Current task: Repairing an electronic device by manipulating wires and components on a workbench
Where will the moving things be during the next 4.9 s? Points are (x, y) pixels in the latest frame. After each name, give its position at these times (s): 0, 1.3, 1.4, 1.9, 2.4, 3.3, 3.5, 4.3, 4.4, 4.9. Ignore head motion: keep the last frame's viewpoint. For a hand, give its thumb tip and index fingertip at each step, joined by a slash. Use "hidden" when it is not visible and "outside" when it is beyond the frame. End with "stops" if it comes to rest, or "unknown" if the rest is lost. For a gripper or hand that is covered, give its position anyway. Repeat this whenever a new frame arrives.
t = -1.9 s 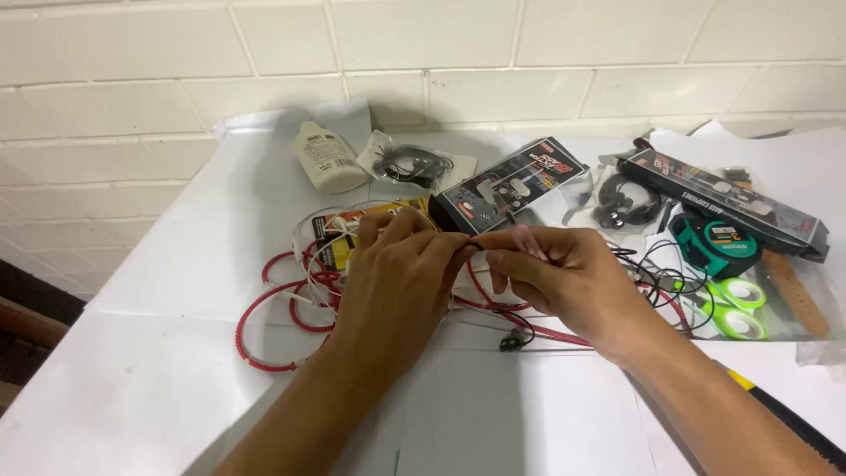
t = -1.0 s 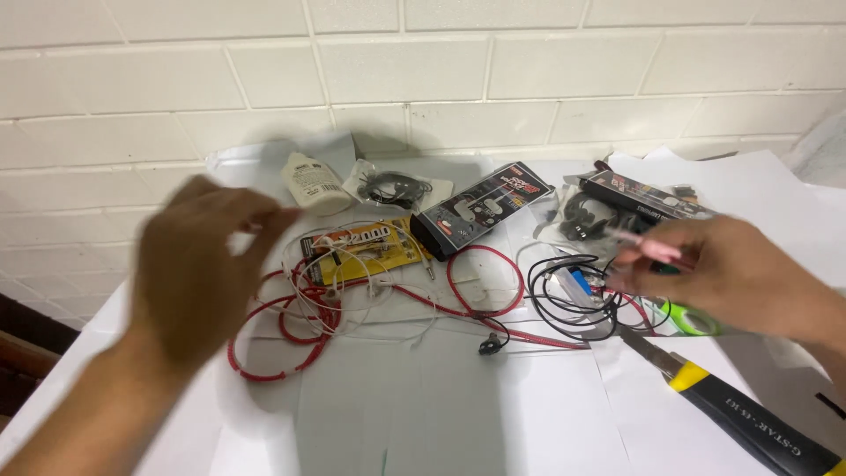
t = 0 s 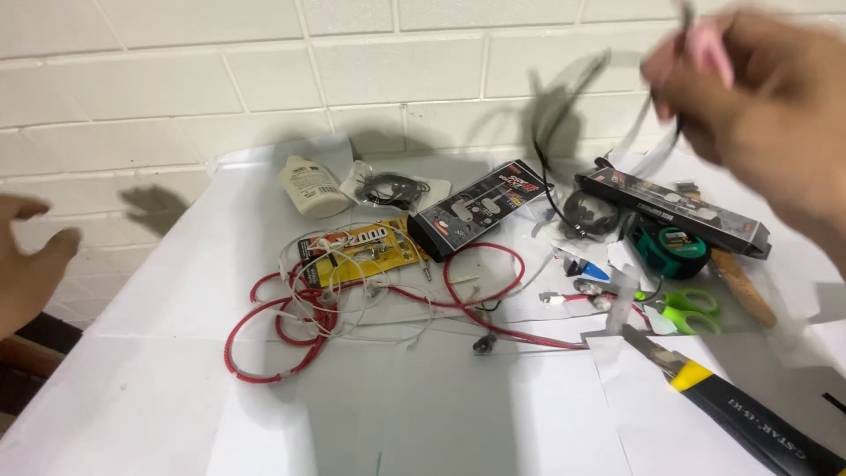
small pink craft knife: (705, 56) (538, 244) (537, 255) (532, 227) (507, 255) (478, 264) (484, 266) (512, 281) stops
black wired earphones: (582, 145) (335, 231) (331, 227) (398, 290) (343, 255) (352, 246) (352, 245) (363, 242) stops
left hand: (73, 229)/(50, 205) (371, 218)/(359, 201) (387, 229)/(371, 231) (357, 209)/(312, 304) (458, 287)/(456, 286) (463, 278)/(459, 284) (461, 278)/(459, 277) (474, 293)/(474, 271) (470, 291)/(472, 266) (470, 287)/(479, 272)
right hand: (647, 70)/(648, 67) (515, 266)/(509, 257) (507, 277)/(505, 272) (496, 250)/(494, 241) (467, 285)/(464, 255) (489, 271)/(466, 258) (495, 257)/(474, 263) (483, 299)/(485, 293) (485, 297)/(486, 290) (483, 293)/(499, 303)

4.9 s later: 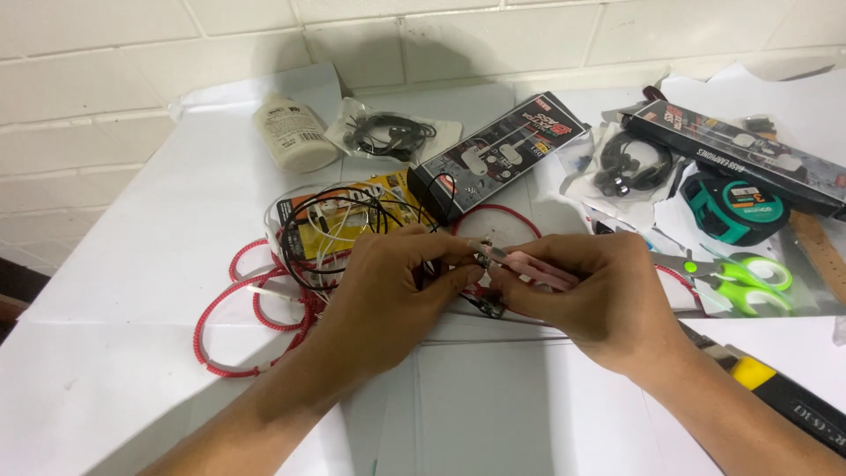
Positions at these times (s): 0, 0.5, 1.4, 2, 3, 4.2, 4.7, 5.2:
small pink craft knife: (531, 267) (531, 267) (535, 266) (531, 268) (537, 252) (544, 244) stops
left hand: (477, 274)/(489, 254) (480, 278)/(496, 261) (479, 274)/(488, 256) (482, 277)/(497, 264) (475, 272)/(495, 275) (481, 279)/(505, 280) (507, 283)/(503, 287) (485, 266)/(490, 294)
right hand: (493, 278)/(512, 290) (503, 276)/(510, 283) (498, 272)/(507, 280) (494, 279)/(505, 290) (510, 267)/(508, 259) (515, 272)/(503, 252) (511, 260)/(503, 256) (510, 260)/(498, 268)

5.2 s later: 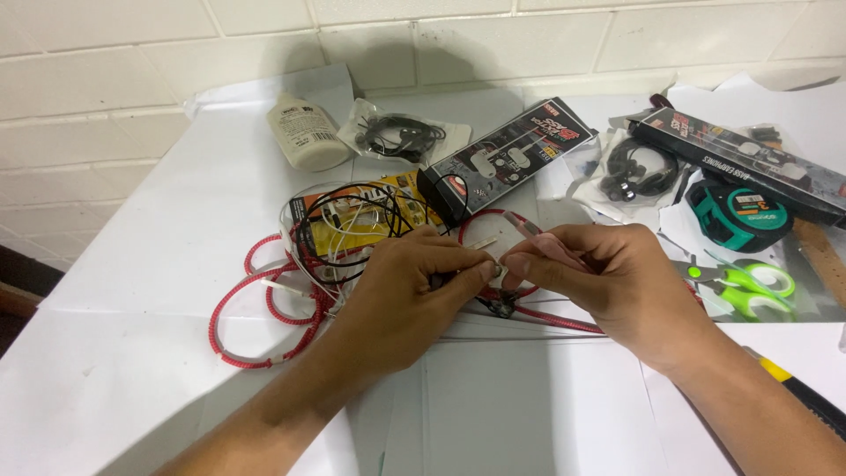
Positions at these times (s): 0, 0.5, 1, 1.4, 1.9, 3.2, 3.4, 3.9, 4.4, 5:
small pink craft knife: (550, 246) (551, 254) (545, 259) (513, 254) (517, 252) (492, 246) (492, 244) (494, 254) (489, 245) (495, 244)
black wired earphones: (362, 227) (362, 229) (362, 229) (363, 229) (361, 229) (354, 228) (356, 226) (351, 227) (343, 228) (345, 224)
left hand: (491, 266)/(495, 294) (490, 266)/(484, 301) (491, 277)/(509, 279) (487, 253)/(496, 269) (483, 261)/(487, 233) (479, 263)/(472, 275) (480, 257)/(476, 261) (477, 256)/(475, 258) (473, 263)/(467, 270) (477, 255)/(476, 256)
right hand: (516, 261)/(503, 268) (506, 275)/(500, 266) (503, 279)/(502, 273) (535, 248)/(495, 244) (531, 234)/(504, 250) (506, 258)/(485, 259) (508, 255)/(494, 273) (503, 259)/(502, 291) (507, 247)/(514, 286) (512, 251)/(508, 269)

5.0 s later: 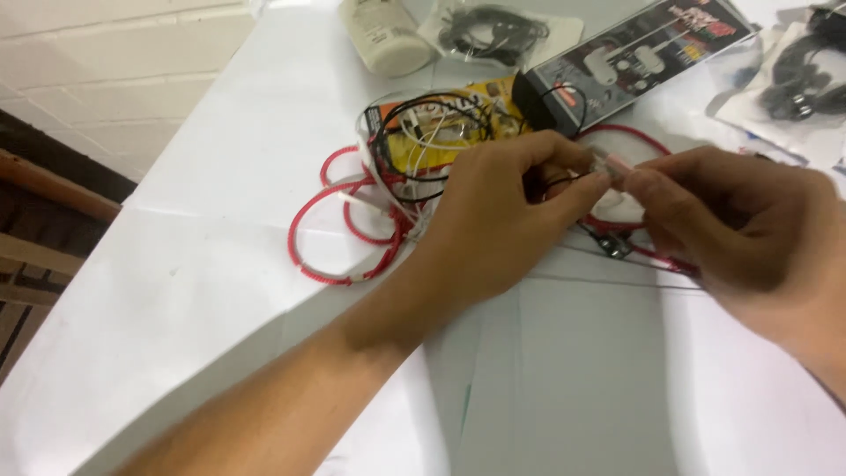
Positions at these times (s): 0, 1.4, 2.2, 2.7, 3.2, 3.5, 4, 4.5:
small pink craft knife: (617, 168) (590, 130) (583, 133) (591, 127) (598, 130) (595, 129) stops
left hand: (603, 177)/(595, 181) (588, 139)/(576, 157) (583, 145)/(570, 161) (591, 149)/(573, 167) (585, 148)/(577, 168) (587, 150)/(577, 166) (584, 150)/(576, 168) (585, 150)/(573, 175)
right hand: (643, 177)/(630, 201) (606, 135)/(613, 187) (603, 145)/(600, 174) (611, 136)/(601, 155) (612, 135)/(608, 170) (611, 134)/(612, 181) (614, 133)/(615, 180) (606, 137)/(607, 175)

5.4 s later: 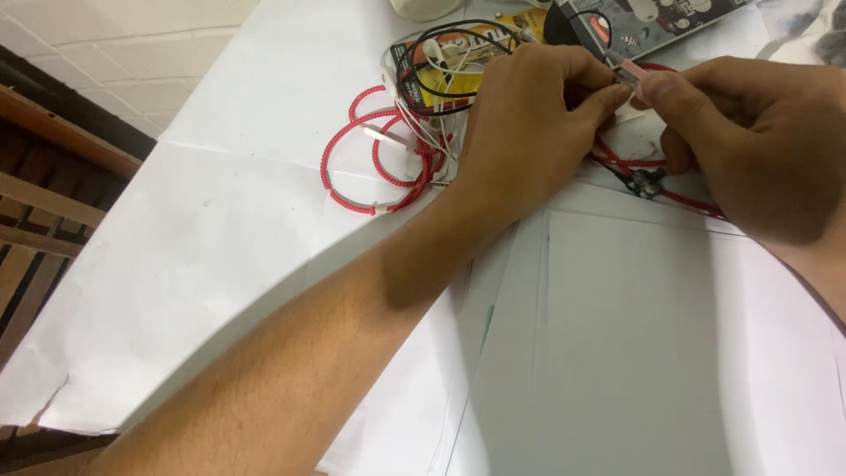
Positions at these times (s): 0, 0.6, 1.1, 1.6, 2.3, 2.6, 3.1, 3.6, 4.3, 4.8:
right hand: (658, 78)/(663, 148) (655, 78)/(637, 115) (655, 72)/(649, 123) (654, 73)/(659, 139) (657, 77)/(643, 115) (654, 77)/(657, 134) (655, 77)/(645, 118) (650, 76)/(649, 117) (646, 80)/(636, 120) (654, 78)/(639, 109)

